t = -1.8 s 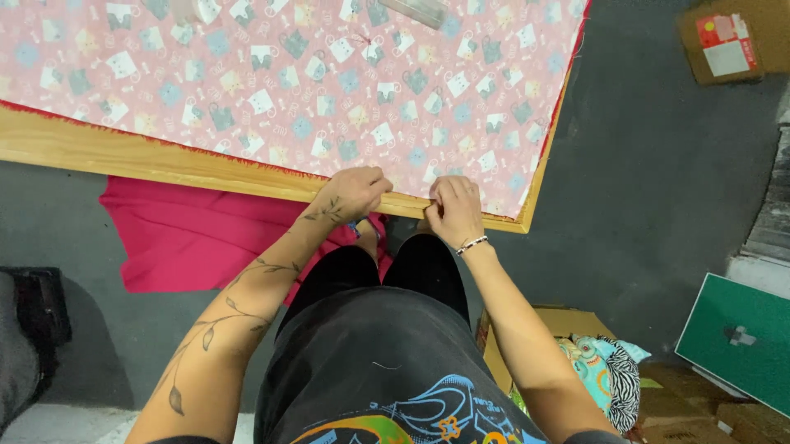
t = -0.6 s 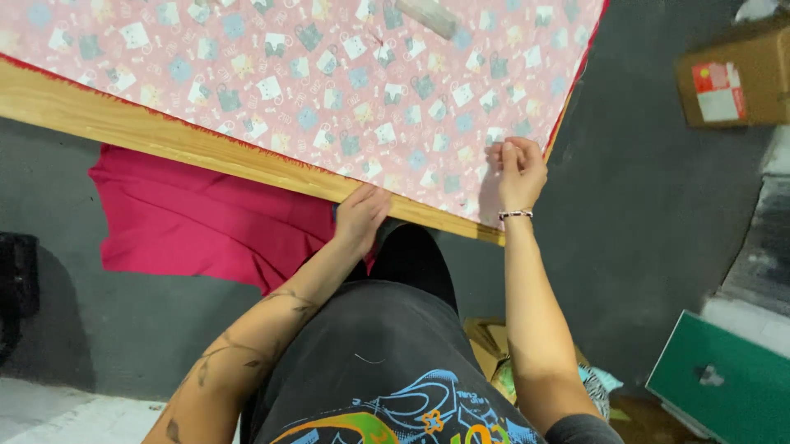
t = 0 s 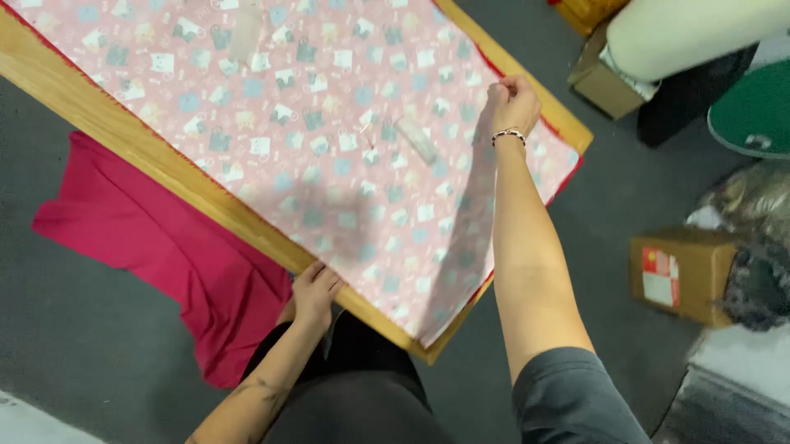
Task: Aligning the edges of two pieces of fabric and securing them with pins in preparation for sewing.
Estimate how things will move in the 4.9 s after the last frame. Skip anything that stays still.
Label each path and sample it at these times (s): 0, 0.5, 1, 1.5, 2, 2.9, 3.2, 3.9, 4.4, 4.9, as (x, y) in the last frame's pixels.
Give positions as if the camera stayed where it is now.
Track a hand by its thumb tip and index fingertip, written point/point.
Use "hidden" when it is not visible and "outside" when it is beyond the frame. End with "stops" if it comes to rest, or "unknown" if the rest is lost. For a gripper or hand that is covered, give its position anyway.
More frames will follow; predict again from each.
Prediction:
pink patterned fabric with red backing layer: (309, 111) (353, 146) (363, 150) (365, 163) (365, 163) (356, 149) (326, 135) (319, 138) (332, 137) (320, 131)
left hand: (322, 272)/(326, 262) (322, 268)/(315, 268) (325, 266)/(319, 260) (318, 260)/(315, 260) (318, 264)/(310, 262) (281, 227)/(279, 219) (278, 225)/(266, 211) (277, 214)/(270, 217) (264, 200)/(256, 201) (251, 193)/(245, 194)
right hand: (500, 91)/(497, 88) (496, 70)/(488, 67) (363, 219)/(364, 221) (333, 277)/(334, 272) (330, 279)/(331, 275) (360, 185)/(362, 180) (360, 158)/(361, 148) (365, 160)/(364, 158) (342, 176)/(344, 162) (358, 203)/(366, 203)

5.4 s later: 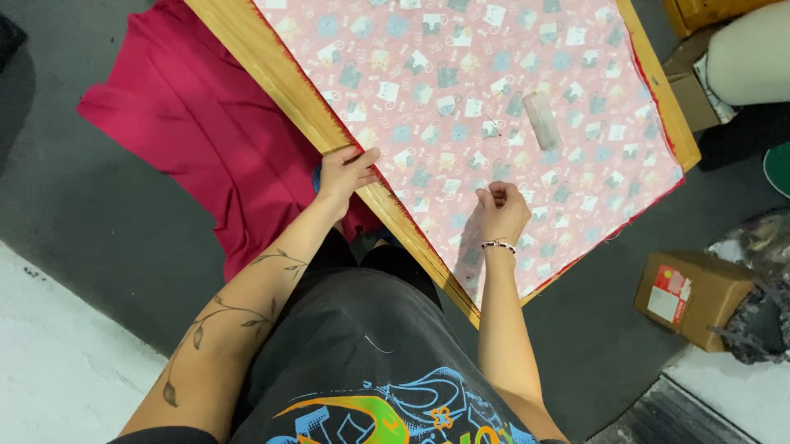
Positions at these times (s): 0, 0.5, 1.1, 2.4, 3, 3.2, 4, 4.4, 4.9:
pink patterned fabric with red backing layer: (463, 99) (453, 86) (444, 80) (420, 19) (420, 13) (420, 20) (426, 30) (415, 20) (427, 12)
left hand: (377, 150)/(366, 150) (372, 152)/(365, 153) (368, 144)/(362, 147) (331, 75)/(319, 82) (314, 71)/(304, 78) (316, 72)/(306, 77) (315, 71)/(307, 80) (318, 73)/(308, 83) (270, 23)/(266, 12)
right hand: (478, 191)/(489, 189) (378, 170)/(381, 164) (376, 163)/(376, 161) (487, 146)/(491, 145) (326, 102)/(329, 94) (328, 108)/(330, 99) (331, 99)/(340, 94) (328, 86)/(359, 97) (473, 145)/(490, 139)

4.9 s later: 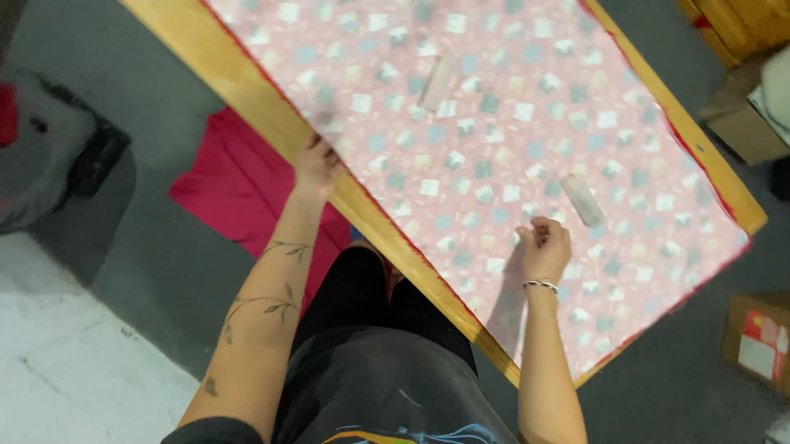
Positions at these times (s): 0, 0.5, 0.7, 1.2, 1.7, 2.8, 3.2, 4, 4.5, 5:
pink patterned fabric with red backing layer: (463, 111) (434, 94) (422, 99) (413, 81) (416, 77) (433, 90) (404, 59) (388, 47) (391, 54) (399, 61)
left hand: (329, 138)/(326, 127) (338, 133)/(334, 130) (321, 129)/(319, 134) (311, 125)/(315, 127) (312, 114)/(311, 116) (262, 65)/(262, 65) (257, 36)/(252, 51) (247, 27)/(247, 36) (256, 39)/(259, 48) (253, 34)/(256, 47)
right hand: (517, 228)/(533, 222) (496, 210)/(501, 208) (384, 152)/(387, 149) (320, 133)/(324, 129) (322, 135)/(325, 133) (523, 193)/(531, 183) (467, 158)/(471, 151) (268, 73)/(270, 69) (267, 65)/(266, 62) (319, 74)/(331, 69)

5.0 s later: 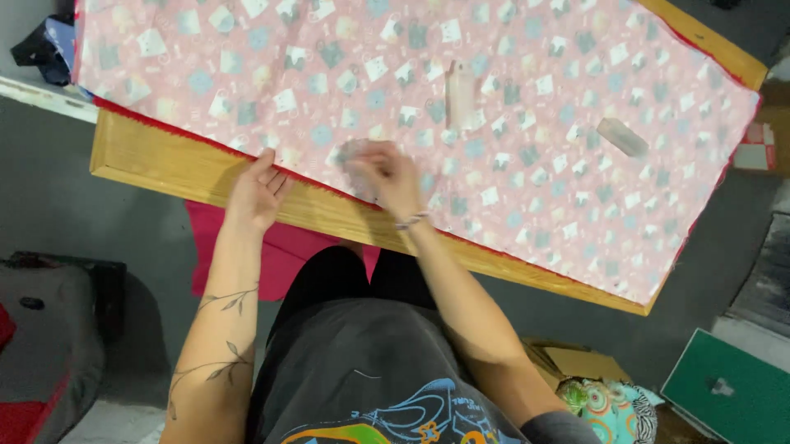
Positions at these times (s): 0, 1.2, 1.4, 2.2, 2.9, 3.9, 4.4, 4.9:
pink patterned fabric with red backing layer: (420, 105) (422, 88) (411, 87) (396, 81) (399, 84) (532, 200) (419, 84) (424, 84)
left hand: (271, 152)/(273, 158) (206, 125)/(202, 132) (167, 103)/(149, 127) (170, 110)/(164, 116) (172, 115)/(160, 115) (263, 34)/(254, 19) (96, 68)/(81, 44) unknown
right hand: (361, 162)/(369, 150) (561, 151)/(565, 160) (548, 171)/(549, 174) (189, 136)/(188, 128) (193, 135)/(190, 130) (386, 246)/(395, 242) (500, 228)/(503, 230) (611, 266)/(614, 271)

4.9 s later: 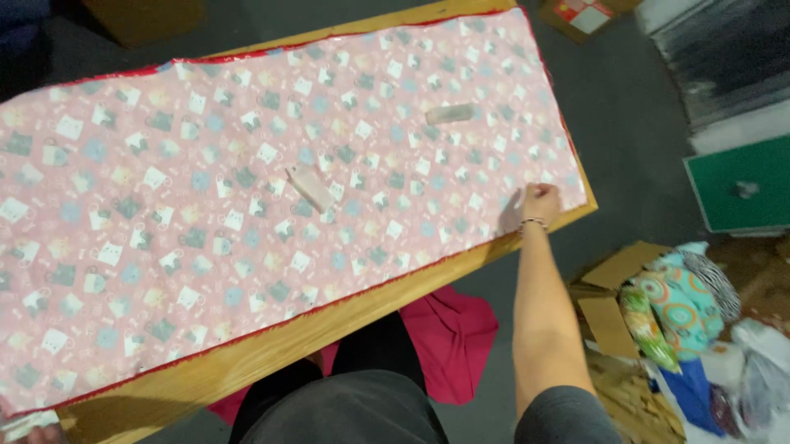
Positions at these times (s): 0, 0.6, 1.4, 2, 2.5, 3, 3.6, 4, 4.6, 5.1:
pink patterned fabric with red backing layer: (291, 176) (288, 178) (306, 183) (259, 184) (252, 183) (252, 183) (252, 183) (252, 183) (252, 183) (217, 197)
clear plastic pin box: (449, 115) (449, 115) (449, 115) (449, 115) (409, 103) (259, 240) (143, 260) (111, 210) (162, 174) (162, 174)
right hand: (534, 182)/(540, 185) (552, 114)/(566, 112) (566, 111)/(579, 110) (520, 93)/(533, 72) (403, 119)/(406, 98) (272, 218)/(256, 214) (160, 245)/(149, 243) (165, 206)/(159, 197) (212, 220)/(210, 214) (189, 220)/(177, 218)

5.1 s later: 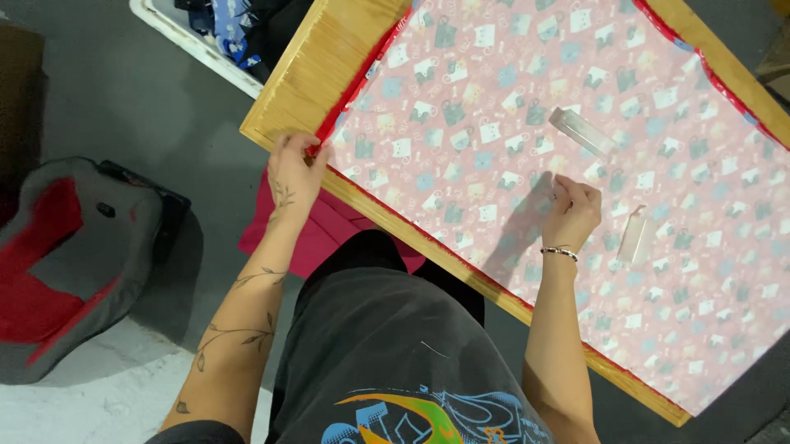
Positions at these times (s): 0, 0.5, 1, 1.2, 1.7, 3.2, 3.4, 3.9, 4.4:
pink patterned fabric with red backing layer: (580, 185) (575, 180) (566, 177) (569, 179) (568, 178) (566, 181) (560, 184) (570, 167) (566, 163)
left hand: (330, 152)/(320, 146) (326, 150)/(321, 148) (324, 149)/(321, 144) (337, 160)/(327, 145) (336, 162)/(330, 157) (351, 132)/(342, 136) (336, 132)/(331, 124) stops
right hand: (562, 188)/(559, 179) (481, 183)/(478, 177) (347, 173)/(350, 170) (347, 175)/(350, 171) (345, 176)/(347, 174) (557, 199)/(557, 197) (543, 194)/(549, 191) (424, 141)/(423, 133) (343, 123)/(341, 117)

